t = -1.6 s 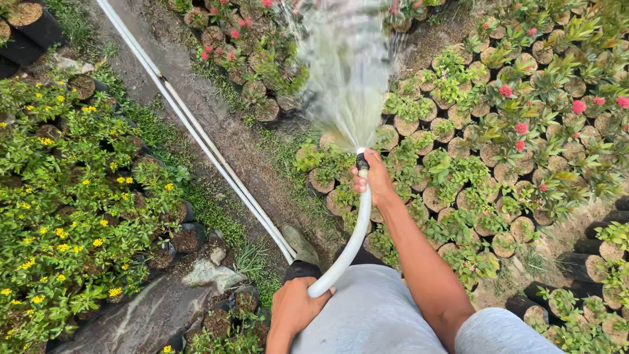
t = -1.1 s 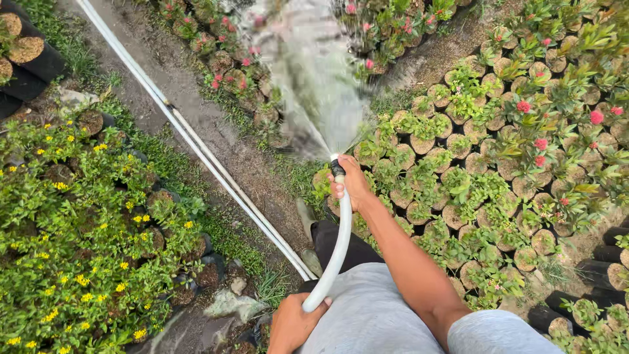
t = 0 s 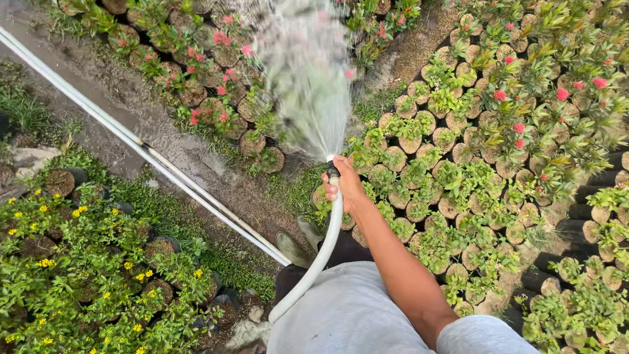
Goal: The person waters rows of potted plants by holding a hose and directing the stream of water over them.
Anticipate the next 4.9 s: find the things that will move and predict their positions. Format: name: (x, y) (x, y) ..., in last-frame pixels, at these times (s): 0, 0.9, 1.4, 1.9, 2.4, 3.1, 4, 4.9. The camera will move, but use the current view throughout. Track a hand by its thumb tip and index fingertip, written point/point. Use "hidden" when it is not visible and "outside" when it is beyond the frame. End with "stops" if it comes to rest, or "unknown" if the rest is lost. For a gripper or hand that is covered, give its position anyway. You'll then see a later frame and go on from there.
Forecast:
white garden hose with black nozzle: (327, 247) (318, 246) (323, 249) (334, 245) (362, 229) (383, 264) (432, 329) outside
left hand: outside/(296, 315) outside/(190, 295) (280, 219)/(268, 222) (305, 282)/(305, 301) (347, 266)/(336, 288) (370, 308)/(359, 327) outside outside
right hand: (336, 160)/(333, 160) (327, 160)/(324, 161) (329, 167)/(326, 169) (339, 167)/(338, 170) (368, 157)/(365, 160) (390, 191)/(384, 190) (434, 252)/(430, 249) (495, 287)/(491, 286)

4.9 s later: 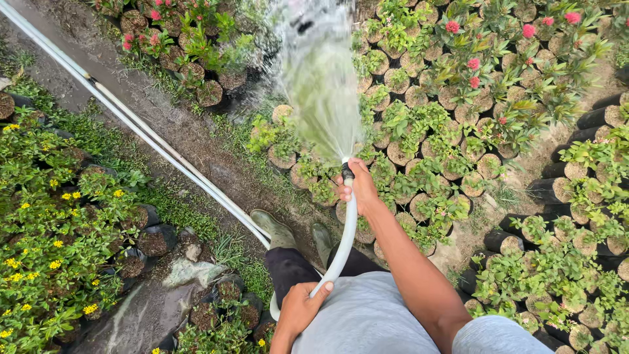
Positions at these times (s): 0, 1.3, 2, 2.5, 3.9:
white garden hose with black nozzle: (347, 242) (380, 262) (392, 250) (387, 252) (255, 201)
left hand: (331, 284)/(319, 302) (364, 315)/(352, 323) (374, 292)/(358, 307) (369, 293)/(355, 305) (222, 251)/(222, 267)
right hand: (351, 161)/(348, 162) (379, 192)/(376, 194) (409, 175)/(406, 173) (403, 175)/(399, 173) (265, 125)/(262, 127)

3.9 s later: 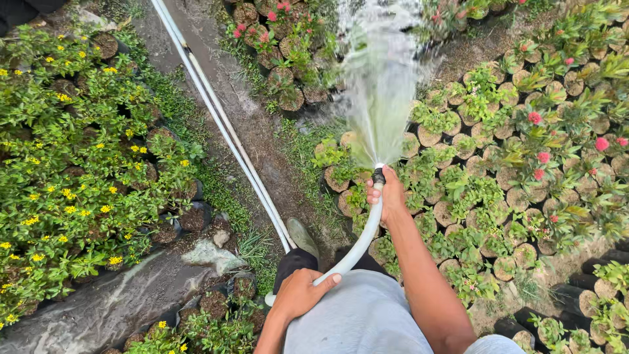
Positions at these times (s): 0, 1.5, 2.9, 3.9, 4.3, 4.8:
white garden hose with black nozzle: (366, 237) (268, 49) (282, 31) (268, 30) (265, 35) (276, 67)
left hand: (339, 279)/(324, 290) (246, 62)/(244, 101) (258, 41)/(252, 82) (255, 50)/(256, 89) (251, 51)/(255, 90) (260, 87)/(262, 126)
right hand: (386, 168)/(381, 168) outside outside outside outside (271, 15)/(274, 16)

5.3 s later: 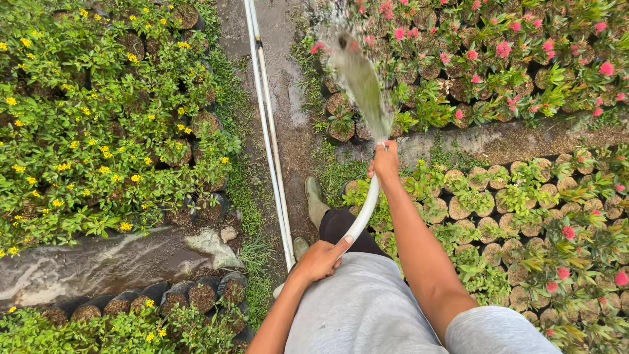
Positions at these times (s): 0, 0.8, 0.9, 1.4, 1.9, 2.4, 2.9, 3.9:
white garden hose with black nozzle: (369, 206) (374, 293) (377, 298) (408, 328) outside outside outside outside
left hand: (349, 237)/(332, 269) (354, 335)/outside (358, 342)/outside outside outside outside outside outside
right hand: (379, 144)/(381, 143) (384, 225)/(385, 223) (388, 226)/(389, 224) (420, 247)/(418, 243) (457, 287)/(453, 279) (475, 315)/(470, 306) outside/(467, 346) outside

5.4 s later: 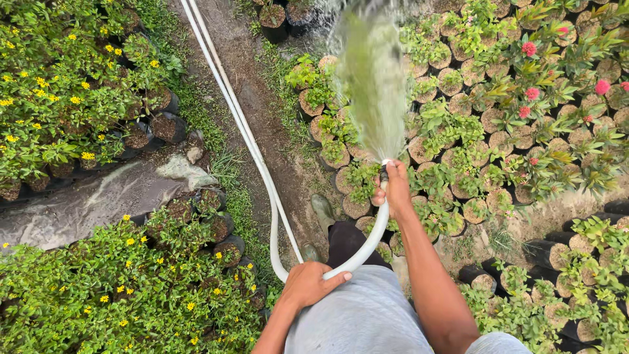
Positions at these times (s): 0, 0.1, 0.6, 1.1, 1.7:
white garden hose with black nozzle: (374, 239) (369, 252) (353, 321) (374, 342) (417, 325)
left hand: (350, 278)/(332, 280) (344, 294)/(326, 293) outside outside outside/(366, 349)
right hand: (390, 164)/(387, 164) (384, 180)/(381, 177) (366, 245)/(363, 245) (395, 268)/(390, 264) (450, 257)/(445, 252)

